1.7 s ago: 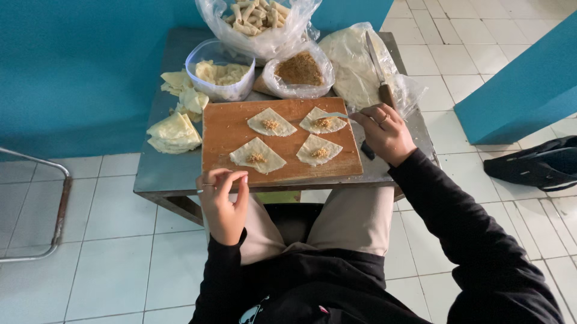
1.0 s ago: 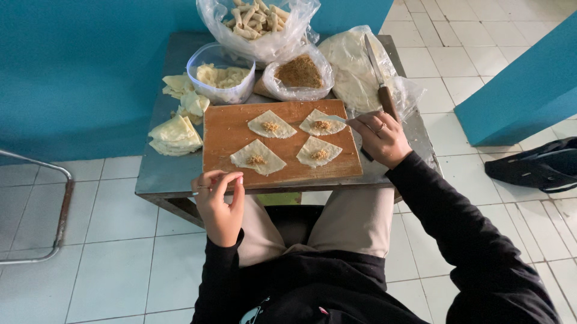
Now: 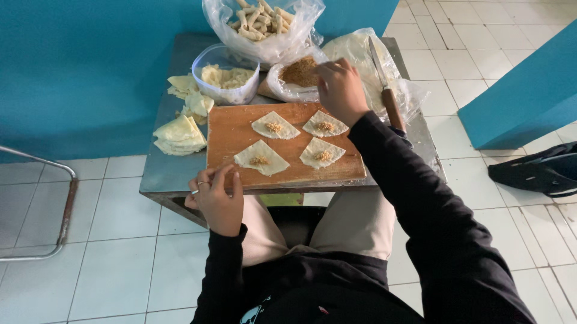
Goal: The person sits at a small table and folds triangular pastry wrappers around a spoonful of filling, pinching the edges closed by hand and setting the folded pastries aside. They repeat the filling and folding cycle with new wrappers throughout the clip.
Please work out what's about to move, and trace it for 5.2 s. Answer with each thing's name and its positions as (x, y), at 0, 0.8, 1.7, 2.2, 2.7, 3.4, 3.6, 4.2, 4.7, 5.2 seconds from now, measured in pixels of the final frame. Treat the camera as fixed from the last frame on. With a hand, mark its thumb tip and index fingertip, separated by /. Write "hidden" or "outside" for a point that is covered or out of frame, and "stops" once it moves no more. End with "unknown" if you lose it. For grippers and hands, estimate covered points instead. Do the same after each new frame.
left hand: (237, 176)/(233, 168) (238, 183)/(234, 178) (236, 185)/(233, 180) (257, 177)/(255, 162) (256, 175)/(251, 161) stops
right hand: (322, 78)/(312, 73) (237, 76)/(229, 62) (225, 71)/(223, 59) (284, 127)/(279, 119) (289, 148)/(279, 132) (288, 146)/(276, 125) (287, 151)/(272, 132) (288, 149)/(274, 133) (286, 143)/(278, 116) (286, 147)/(274, 127)

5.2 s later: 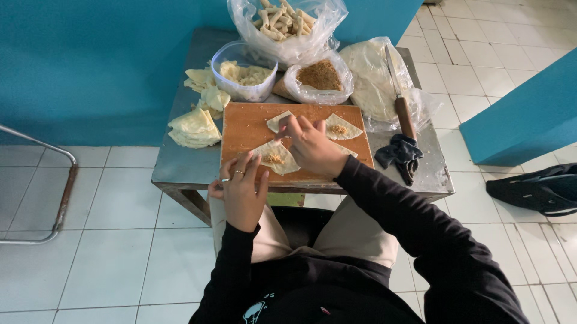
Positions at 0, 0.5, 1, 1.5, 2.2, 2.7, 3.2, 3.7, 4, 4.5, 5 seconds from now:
left hand: (266, 173)/(259, 157) (263, 169)/(259, 157) (261, 146)/(271, 128) (263, 144)/(271, 132) (264, 143)/(271, 131) (264, 142)/(272, 132) (263, 140)/(273, 131) (273, 141)/(272, 130) (300, 156)/(306, 148) (314, 142)/(321, 129) (314, 141)/(321, 133)
right hand: (295, 147)/(284, 127) (317, 124)/(303, 104) (300, 121)/(289, 114) (310, 117)/(294, 108) (306, 115)/(289, 104) (314, 113)/(300, 103) (308, 117)/(289, 104) (363, 120)/(351, 101) (357, 125)/(340, 109) (361, 121)/(344, 106) (352, 117)/(342, 108)

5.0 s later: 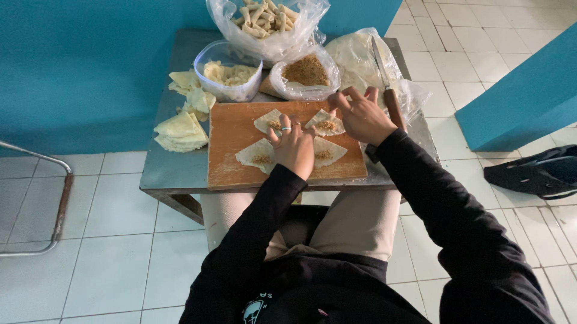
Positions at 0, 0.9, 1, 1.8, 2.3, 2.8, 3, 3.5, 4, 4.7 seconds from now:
left hand: (307, 138)/(313, 129) (308, 137)/(312, 129) (308, 135)/(312, 127) (297, 173)/(306, 156) (300, 171)/(307, 157) (302, 170)/(307, 155) (301, 170)/(306, 157) (303, 170)/(308, 157) (302, 171)/(308, 155) (302, 185)/(302, 171)
right hand: (344, 112)/(332, 103) (344, 113)/(332, 106) (346, 111)/(335, 106) (350, 150)/(325, 134) (339, 140)/(328, 128) (345, 140)/(326, 128) (341, 143)/(320, 131) (341, 150)/(321, 137) (345, 143)/(324, 128) (302, 96)/(282, 86)

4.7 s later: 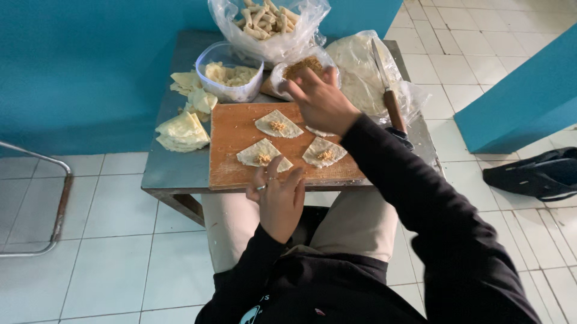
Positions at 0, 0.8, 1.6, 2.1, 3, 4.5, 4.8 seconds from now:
triangular pastry wrapper with filling: (324, 154) (324, 154) (324, 154) (324, 154) (324, 154) (341, 149) (342, 150)
left hand: (302, 185)/(302, 171) (300, 186)/(294, 171) (287, 181)/(284, 166) (272, 175)/(268, 165) (293, 167)/(287, 159) (319, 158)/(319, 138) (313, 169)/(323, 139)
right hand: (303, 97)/(283, 87) (276, 108)/(257, 98) (269, 97)/(265, 72) (278, 71)/(276, 71) (323, 123)/(326, 117) (324, 152)/(337, 122) (331, 155)/(335, 118)

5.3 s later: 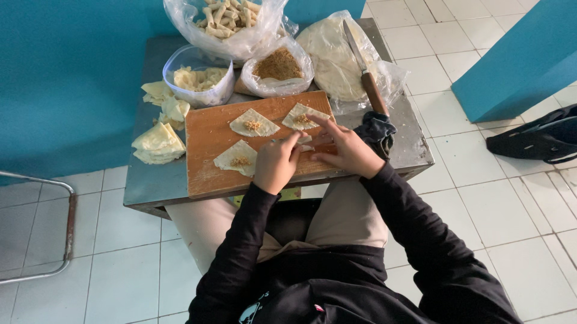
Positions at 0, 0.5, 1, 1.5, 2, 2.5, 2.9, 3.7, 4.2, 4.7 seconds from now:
triangular pastry wrapper with filling: (304, 142) (303, 141) (302, 141) (302, 140) (299, 138) (298, 137) (298, 136) stops
left hand: (301, 147)/(303, 132) (303, 145)/(303, 133) (295, 140)/(297, 142) (294, 153)/(302, 146) (297, 143)/(297, 142) (298, 146)/(298, 140) (287, 150)/(293, 140) (296, 141)/(293, 142) (295, 141)/(293, 134) (288, 140)/(290, 129)
right hand: (314, 158)/(311, 113) (308, 143)/(311, 123) (310, 143)/(307, 122) (312, 153)/(309, 143) (306, 143)/(303, 138) (309, 144)/(305, 138) (308, 142)/(305, 133) (306, 151)/(303, 139) (305, 143)/(301, 137) (312, 141)/(297, 133)

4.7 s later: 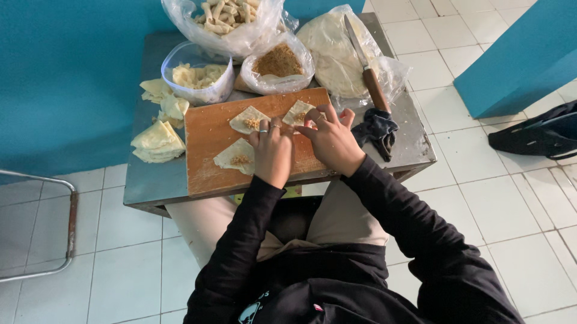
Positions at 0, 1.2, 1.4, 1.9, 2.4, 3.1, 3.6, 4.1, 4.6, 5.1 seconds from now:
left hand: (289, 138)/(290, 127) (222, 160)/(215, 157) (225, 159)/(223, 161) (228, 159)/(224, 159) (238, 152)/(233, 140) (241, 167)/(244, 144) (242, 156)/(244, 144) (244, 152)/(245, 141) (242, 161)/(244, 157) (243, 153)/(242, 147)
right hand: (313, 138)/(297, 131) (259, 130)/(266, 122) (276, 166)/(279, 154) (265, 163)/(272, 159) (260, 159)/(268, 142) (254, 151)/(252, 125) (253, 163)/(252, 136) (256, 152)/(256, 141) (256, 165)/(255, 152) (253, 156)/(253, 149)

